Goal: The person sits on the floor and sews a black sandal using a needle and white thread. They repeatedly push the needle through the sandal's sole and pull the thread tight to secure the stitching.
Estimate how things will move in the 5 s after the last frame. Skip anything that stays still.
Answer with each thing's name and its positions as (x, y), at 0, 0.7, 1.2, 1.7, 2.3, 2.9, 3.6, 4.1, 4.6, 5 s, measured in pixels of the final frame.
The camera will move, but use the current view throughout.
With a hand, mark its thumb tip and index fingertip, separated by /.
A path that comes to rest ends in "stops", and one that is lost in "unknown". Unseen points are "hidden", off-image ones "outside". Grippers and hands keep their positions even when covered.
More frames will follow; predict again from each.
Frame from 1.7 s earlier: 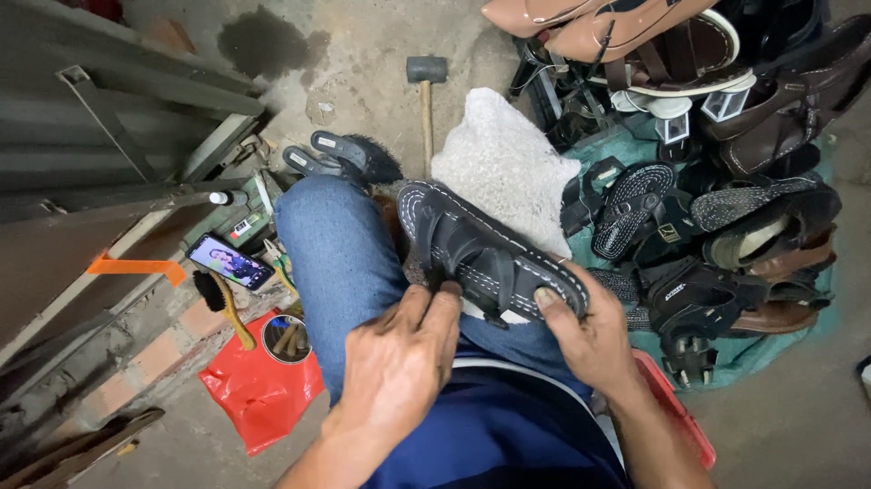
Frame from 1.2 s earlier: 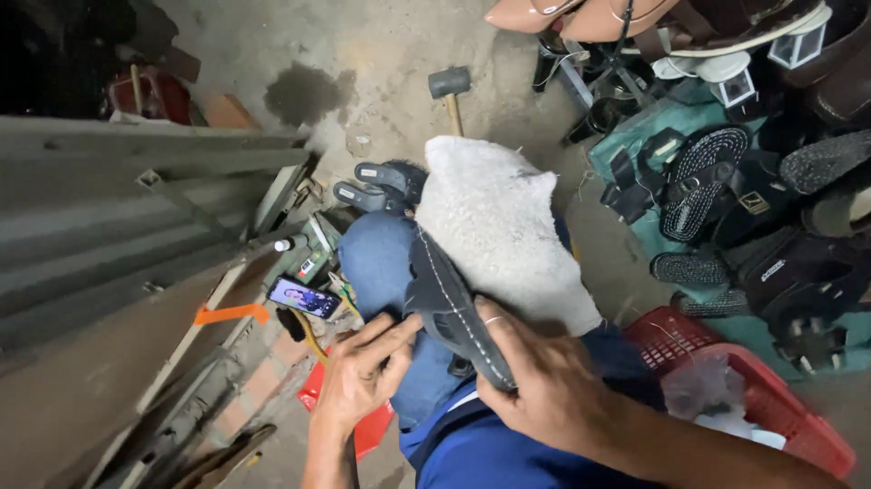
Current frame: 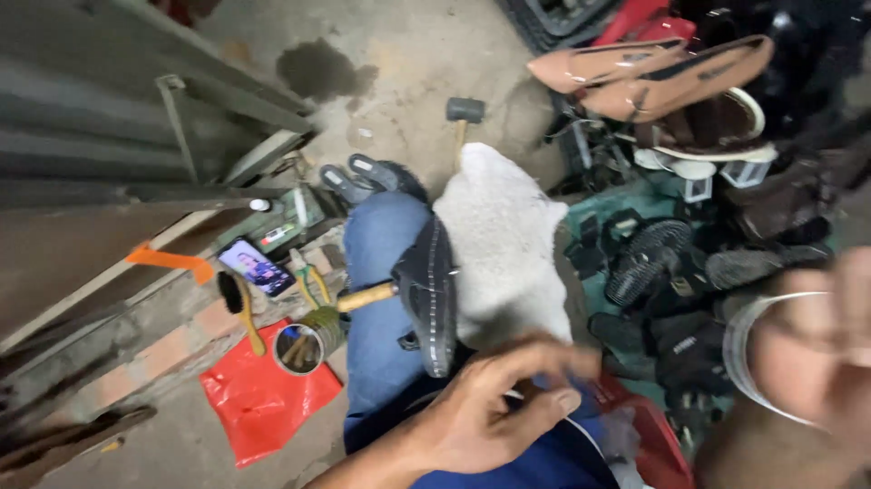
wooden-handled sewing awl: (370, 295) (370, 295) hidden hidden hidden (292, 341) (306, 357) (289, 362) (274, 367) (264, 370)
white thread: (742, 340) (504, 249) (508, 282) (470, 260) (462, 271) (362, 301) (360, 311) (299, 326) (351, 311) (393, 299)
left hand: (577, 401)/(598, 361) (394, 229)/(415, 217) (502, 277)/(499, 277) (438, 247)/(442, 226) (408, 294)/(405, 240) (323, 340)/(304, 335) (303, 328)/(302, 346) (119, 396)/(139, 408) (221, 354)/(216, 355) (282, 353)/(284, 353)
right hand: (868, 336)/(868, 347) (730, 279)/(724, 282) (538, 326)/(524, 294) (517, 301)/(503, 289) (480, 299)/(469, 263) (472, 313)/(459, 270) (477, 330)/(466, 284) (492, 318)/(486, 303) (640, 289)/(645, 294) (468, 306)/(464, 264)

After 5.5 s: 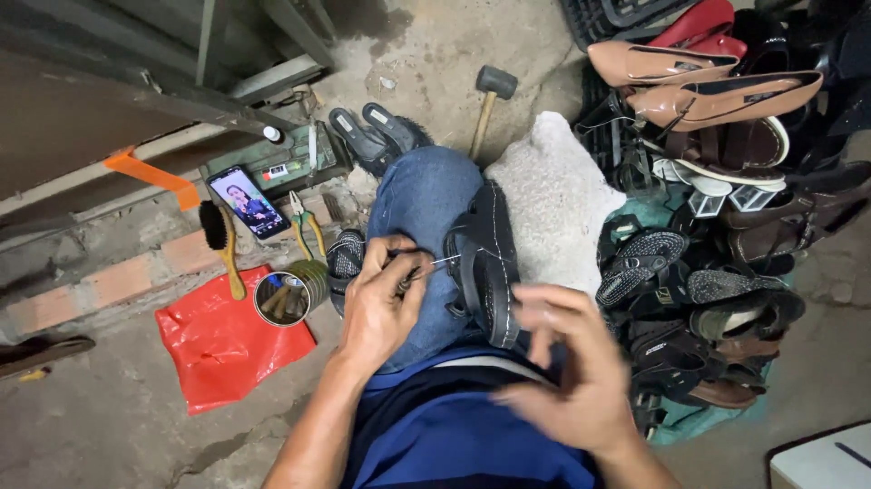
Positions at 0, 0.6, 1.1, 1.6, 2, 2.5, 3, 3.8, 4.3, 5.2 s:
black sandal with white stitching: (485, 264) (549, 253) (549, 254) (547, 251) (548, 252) (547, 248) (544, 245) (521, 256) (489, 258) (511, 254)
wooden-handled sewing awl: (412, 270) (410, 256) (516, 313) (484, 209) (448, 235) (501, 284) (504, 285) (465, 265) (440, 252) (448, 257)
white thread: (442, 261) (464, 253) (452, 249) (485, 252) (466, 275) (420, 263) (420, 263) hidden hidden (503, 250)
left hand: (425, 271)/(429, 262) (424, 280)/(434, 265) (553, 316)/(554, 311) (479, 218)/(478, 215) (442, 269)/(449, 234) (491, 314)/(522, 266) (496, 300)/(521, 262) (476, 265)/(501, 250) (456, 264)/(456, 241) (490, 251)/(481, 185)
right hand: (496, 375)/(532, 317) (612, 276)/(594, 258) (603, 278)/(591, 249) (600, 273)/(595, 245) (597, 275)/(587, 247) (602, 277)/(593, 272) (601, 277)/(591, 273) (548, 309)/(564, 259) (609, 277)/(609, 289) (553, 255)/(547, 239)

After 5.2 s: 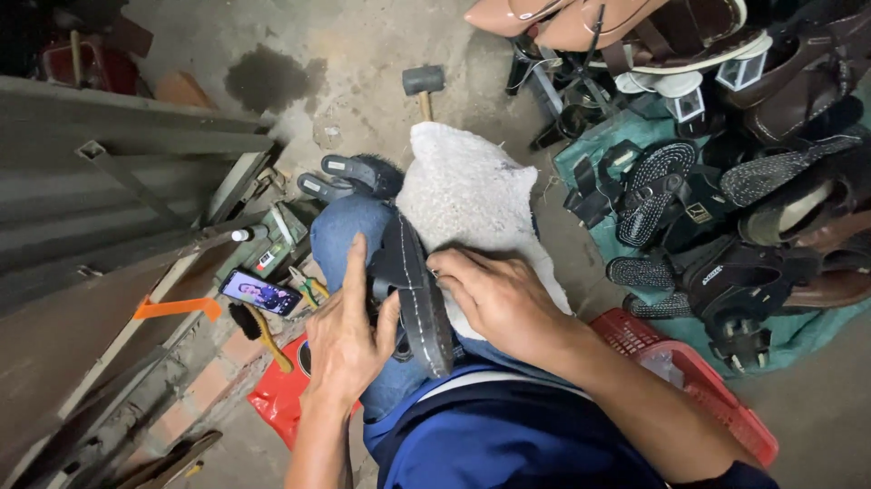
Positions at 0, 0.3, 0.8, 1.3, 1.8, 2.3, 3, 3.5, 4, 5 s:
black sandal with white stitching: (411, 292) (403, 297) (397, 305) (397, 305) (406, 297) (428, 287) (437, 282) (433, 287) (439, 288) (449, 283)
wooden-handled sewing awl: (358, 316) (361, 316) (341, 339) (345, 361) (396, 351) (412, 310) (296, 450) (343, 425) (393, 398) (447, 390)
white thread: (434, 273) (430, 284) (429, 287) (337, 335) (322, 336) (320, 332) (356, 372) (410, 325) (291, 411) (282, 355)
left hand: (395, 295)/(355, 240) (384, 307)/(343, 248) (367, 348)/(313, 319) (363, 344)/(362, 359) (392, 344)/(386, 304) (405, 300)/(399, 312) (333, 447)/(339, 437) (249, 438)/(236, 444) (405, 381)/(406, 356) (452, 385)/(455, 331)
right hand: (445, 279)/(433, 267) (444, 292)/(421, 260) (456, 303)/(439, 284) (522, 333)/(523, 343) (406, 372)/(414, 281) (445, 357)/(456, 308) (461, 342)/(459, 294) (454, 348)/(462, 304) (461, 352)/(466, 306) (489, 361)/(535, 350)

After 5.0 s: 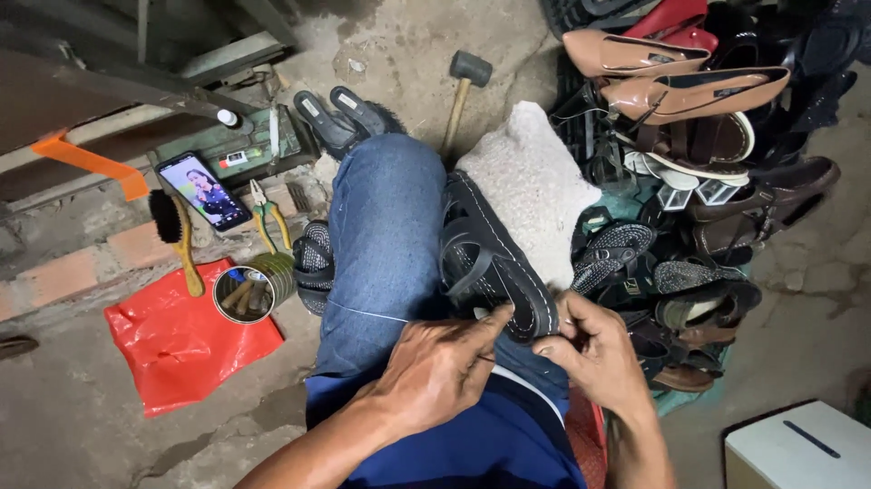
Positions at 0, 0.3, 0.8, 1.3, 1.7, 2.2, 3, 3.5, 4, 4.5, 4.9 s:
black sandal with white stitching: (495, 258) (501, 255) (511, 251) (517, 246) (516, 244) (515, 246) (469, 253) (454, 257) (470, 256) (467, 254) (474, 251)
wooden-handled sewing awl: (479, 357) (465, 348) hidden hidden hidden hidden hidden (418, 250) (439, 255) (433, 256) (400, 268)
white thread: (374, 314) (374, 314) (374, 314) (374, 314) (374, 314) (374, 314) (374, 314) (431, 281) (480, 254) stops
left hand: (480, 354)/(512, 302) (467, 353)/(502, 300) (453, 329)/(479, 284) (449, 292)/(478, 255) (452, 289)/(482, 254) (456, 293)/(486, 251) (448, 266)/(456, 251) (440, 268)/(422, 199) (449, 269)/(451, 191) (451, 272)/(441, 189) (440, 284)/(378, 205)
right hand: (535, 341)/(573, 344) (550, 326)/(566, 330) (571, 300)/(563, 315) (588, 288)/(568, 300) (587, 288)/(575, 306) (558, 295)/(549, 290) (466, 341)/(515, 266) (519, 268)/(523, 259) (526, 261)/(506, 243) (518, 263)/(500, 229) (518, 267)/(519, 232)

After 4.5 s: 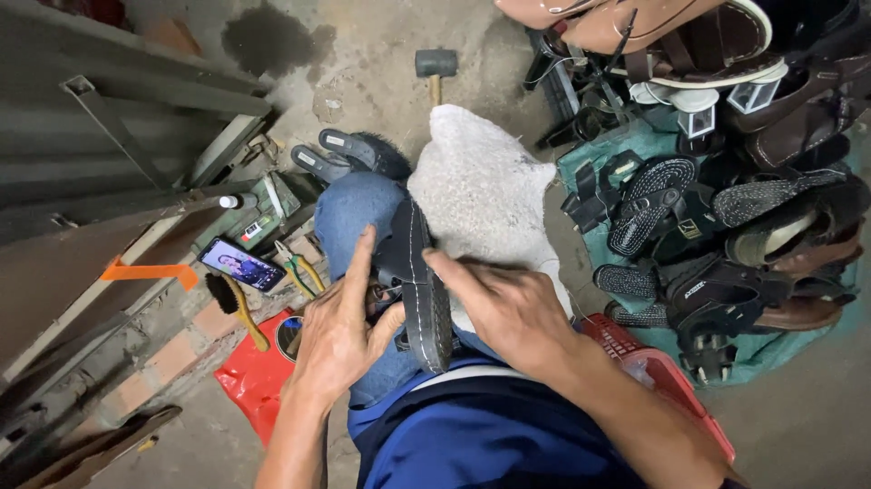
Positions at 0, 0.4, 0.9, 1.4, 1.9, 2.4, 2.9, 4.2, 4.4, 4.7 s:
wooden-handled sewing awl: (378, 296) (362, 311) (340, 355) (352, 358) (396, 378) (392, 369) (369, 349) (394, 365) (418, 339) (418, 329)
white thread: (442, 273) (435, 275) (373, 320) (336, 328) (303, 352) (305, 351) (375, 325) (309, 350) (315, 340) (330, 326)
left hand: (405, 304)/(365, 231) (402, 316)/(330, 256) (364, 338)/(346, 328) (370, 350)/(367, 348) (401, 361)/(401, 329) (384, 345)/(375, 323) (387, 326)/(388, 325) (417, 349)/(416, 358) (406, 321)/(399, 346) (404, 315)/(402, 315)
right hand: (458, 281)/(427, 255) (459, 285)/(440, 255) (483, 325)/(463, 327) (429, 374)/(434, 280) (440, 363)/(442, 294) (445, 363)/(446, 294) (449, 362)/(451, 286) (450, 366)/(455, 297) (447, 368)/(452, 299) (455, 365)/(455, 299)

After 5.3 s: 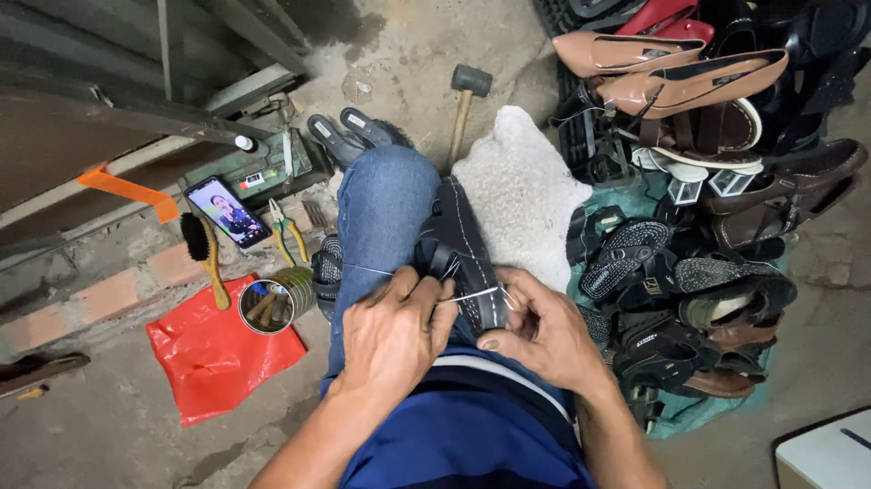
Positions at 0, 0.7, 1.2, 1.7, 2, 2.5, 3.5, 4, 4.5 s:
black sandal with white stitching: (460, 255) (466, 259) (469, 254) (474, 257) (476, 257) (479, 260) (479, 260) (477, 257) (459, 265)
wooden-handled sewing awl: (455, 299) (455, 316) (461, 324) (448, 316) (416, 308) (406, 316) (463, 302) (433, 295) (208, 391)
white thread: (446, 270) (452, 268) (452, 268) (452, 264) (459, 272) (464, 275) (460, 275) (466, 270) (353, 322)
left hand: (449, 289)/(434, 306) (433, 303)/(445, 288) (441, 316)/(449, 278) (431, 294)/(438, 264) (438, 300)/(443, 293) (432, 302)/(441, 294) (453, 283)/(441, 305) (460, 287)/(455, 289) (222, 384)/(214, 408)
right hand: (479, 343)/(489, 283) (484, 336)/(490, 278) (485, 338)/(491, 281) (489, 335)/(492, 278) (490, 334)/(491, 272) (495, 330)/(497, 287) (495, 335)/(495, 280) (495, 336)/(496, 284) (504, 331)/(511, 310)

